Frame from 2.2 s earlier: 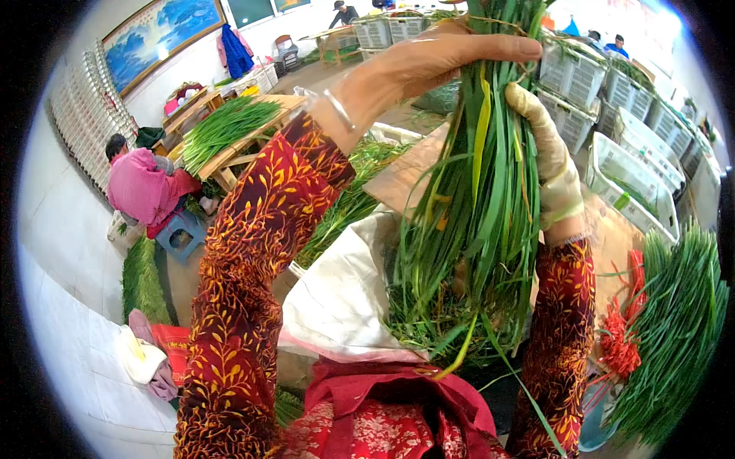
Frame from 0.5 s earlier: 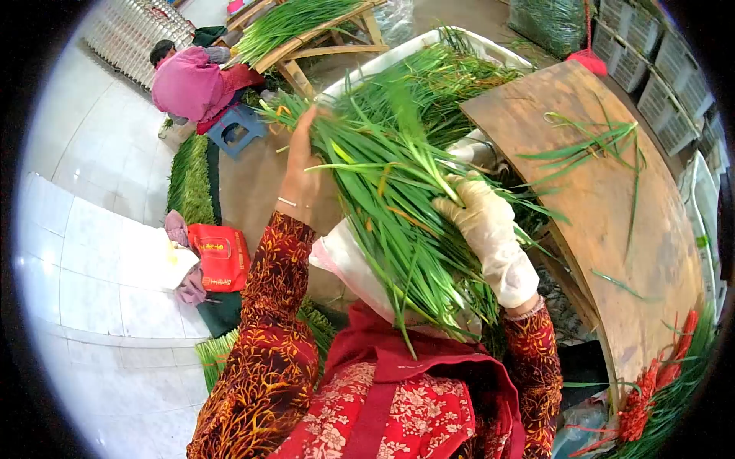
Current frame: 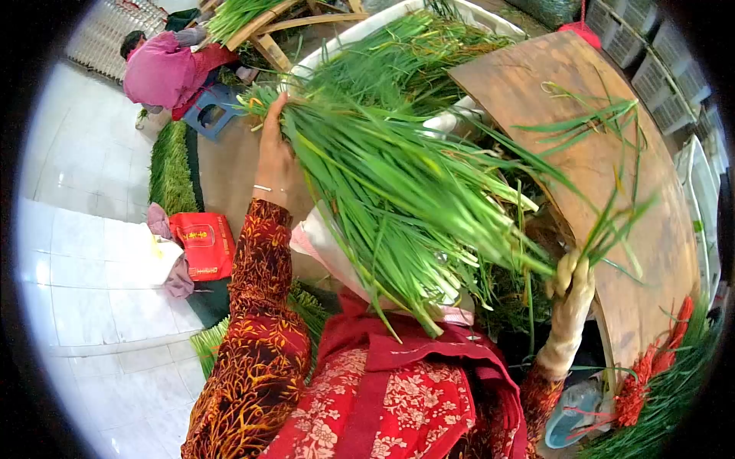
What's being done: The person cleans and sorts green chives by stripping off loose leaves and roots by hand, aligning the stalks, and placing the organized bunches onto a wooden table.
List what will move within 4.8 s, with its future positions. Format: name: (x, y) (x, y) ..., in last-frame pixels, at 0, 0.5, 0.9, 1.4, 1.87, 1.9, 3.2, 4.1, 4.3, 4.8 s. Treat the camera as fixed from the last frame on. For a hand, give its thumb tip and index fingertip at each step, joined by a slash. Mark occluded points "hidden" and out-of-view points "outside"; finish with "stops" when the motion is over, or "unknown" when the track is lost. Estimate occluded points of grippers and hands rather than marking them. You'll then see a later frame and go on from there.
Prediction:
large bunch of green chives: (390, 195) (389, 189) (378, 176) (385, 191) (372, 167) (372, 164) (362, 169) (363, 176) (361, 165) (364, 161)
handful of wilted chive leaves: hidden hidden hidden hidden hidden hidden hidden (571, 331) (549, 307) (395, 286)
left hand: (288, 111)/(293, 94) (274, 94)/(294, 91) (276, 84)/(290, 84) (273, 95)/(289, 98) (282, 83)/(291, 72) (278, 76)/(290, 71) (281, 73)/(294, 77) (256, 103)/(271, 100) (270, 103)/(265, 89) (260, 92)/(274, 91)
right hand: (589, 253)/(570, 264) (600, 245)/(597, 235) (463, 168)/(463, 157) (601, 256)/(586, 261) (448, 150)/(454, 132) (421, 143)/(431, 120) (351, 187)/(374, 152) (614, 348)/(614, 329) (568, 294)/(561, 291) (438, 308)/(439, 288)

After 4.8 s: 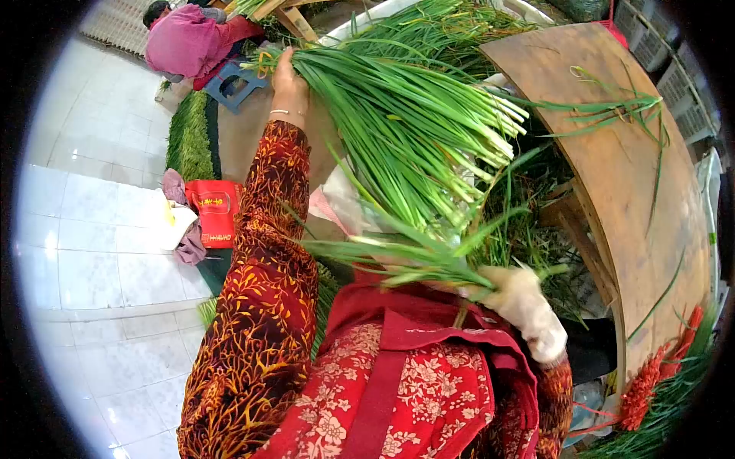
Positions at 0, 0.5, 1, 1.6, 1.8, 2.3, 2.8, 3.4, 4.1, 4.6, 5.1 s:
large bunch of green chives: (396, 126) (399, 138) (389, 143) (392, 134) (384, 132) (401, 117) (463, 83) (437, 15) (403, 5) outside outside
handful of wilted chive leaves: (425, 262) (515, 188) (545, 210) (516, 152) (557, 201) (567, 161) (659, 241) (663, 178) (520, 253) hidden hidden
left hand: (287, 49)/(302, 48) (287, 79)/(307, 75) (282, 87)/(301, 83) (273, 79)/(291, 71) (272, 79)/(286, 73) (231, 15)/(243, 2) outside unknown
right hand: (471, 290)/(474, 268) (481, 208)/(471, 196) (528, 235)/(528, 262) (465, 171)/(450, 170) (509, 239)/(502, 257) (562, 153)/(527, 151) (644, 268)/(612, 248) (619, 175)/(598, 160) (534, 280)/(542, 286) (548, 127)/(558, 104) (532, 257)/(535, 269)

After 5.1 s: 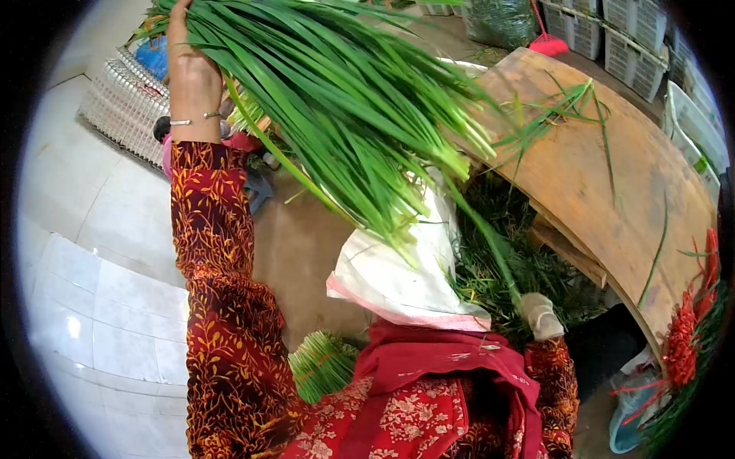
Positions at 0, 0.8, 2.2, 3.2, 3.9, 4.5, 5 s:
large bunch of green chives: (327, 92) (364, 87) (292, 126) (309, 132) outside (574, 90) (569, 115)
small handful of loose chive stalks: (551, 115) (551, 115) (551, 115) (684, 221) (571, 286) (512, 299) (524, 266)
left hand: outside outside (185, 79)/(193, 72) (235, 87)/(217, 69) unknown
right hand: (510, 287)/(519, 298) (504, 180)/(481, 175) (661, 134)/(657, 147) (694, 177)/(694, 185) (485, 275)/(483, 276) (478, 289)/(475, 287) (503, 253)/(498, 247)

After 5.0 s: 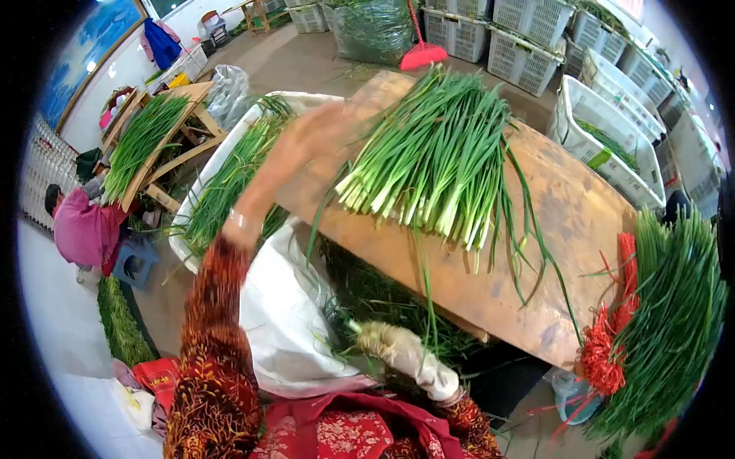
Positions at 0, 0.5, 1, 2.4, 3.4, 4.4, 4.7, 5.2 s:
small handful of loose chive stalks: (396, 327) (343, 323) (343, 327) (291, 289) (311, 288) (333, 290) (209, 237) (421, 345)
left hand: (334, 131)/(342, 105) (339, 327)/(355, 315) (348, 338)/(363, 320) (277, 276)/(300, 261) (308, 290)/(321, 277) (328, 303)/(349, 293) (181, 236)/(195, 212) (374, 363)/(392, 350)
right hand: (362, 339)/(359, 328) (425, 264)/(393, 251) (361, 304)/(364, 291) (461, 365)/(461, 344) (431, 333)/(447, 293) (330, 277)/(335, 265) (408, 378)/(413, 354) (515, 308)/(505, 302)

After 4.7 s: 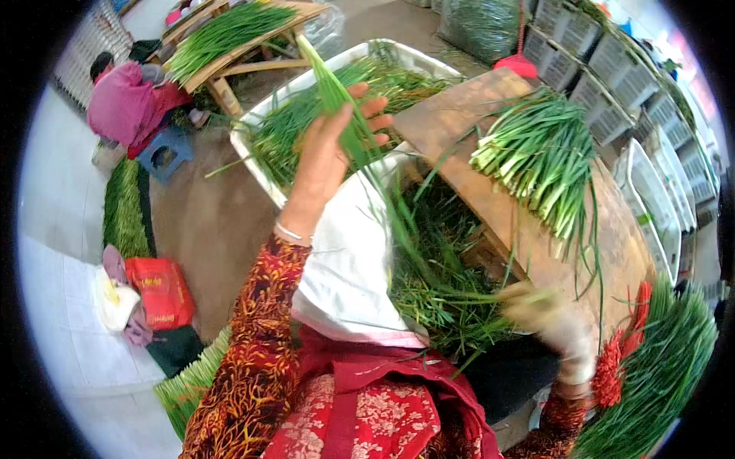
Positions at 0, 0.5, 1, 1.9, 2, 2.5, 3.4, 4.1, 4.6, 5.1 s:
large bunch of green chives: (537, 155) (537, 155) (537, 155) (540, 134) (545, 133) (548, 140) stops
small handful of loose chive stalks: (350, 126) (561, 280) hidden hidden hidden hidden hidden hidden hidden hidden
few long chive stalks: hidden hidden hidden hidden hidden hidden hidden (532, 252) (532, 243) (510, 237)
left hand: (348, 105)/(366, 92) (501, 298)/(507, 293) (459, 128)/(459, 116) (520, 160)/(507, 135) (527, 156)/(517, 131) (499, 165)/(489, 138) (569, 175)/(583, 169) (567, 179)/(572, 175) (568, 229)/(586, 214) (529, 246)/(541, 227)
right hand: (519, 320)/(518, 302) (629, 261)/(619, 259) (600, 191)/(608, 161) (557, 158)/(554, 148) (558, 157)/(555, 150) (599, 252)/(610, 246) (537, 206)/(555, 205) (482, 349)/(468, 335) (506, 324)/(506, 318) (519, 319)/(520, 308)

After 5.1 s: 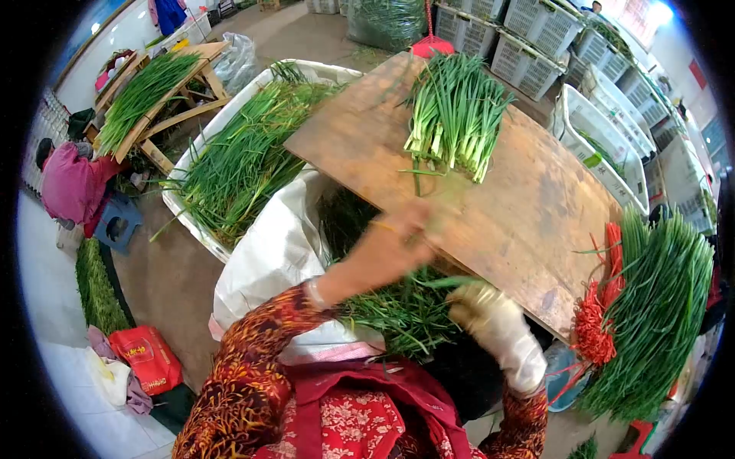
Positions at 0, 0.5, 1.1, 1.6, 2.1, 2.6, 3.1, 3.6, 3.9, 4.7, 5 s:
few long chive stalks: (419, 229) (356, 172) (435, 139) (437, 139) (435, 132) (436, 132) (449, 213) (429, 253) (528, 219) hidden hidden
left hand: (430, 237)/(441, 212) (382, 156)/(390, 153) (463, 142)/(476, 128) (463, 143)/(476, 129) (460, 134)/(470, 120) (456, 133)/(467, 116) (470, 222)/(475, 190) (423, 200)/(438, 208) (368, 223)/(377, 226) (228, 182)/(236, 178) (249, 146)/(232, 129)
right hand: (453, 311)/(452, 299) (414, 184)/(421, 170) (393, 294)/(393, 288) (418, 192)/(426, 187) (462, 161)/(461, 141) (390, 342)/(383, 338) (485, 189)/(480, 178) (483, 202)/(470, 208) (636, 149)/(611, 144) (408, 208)/(400, 186) (398, 218)/(398, 203)

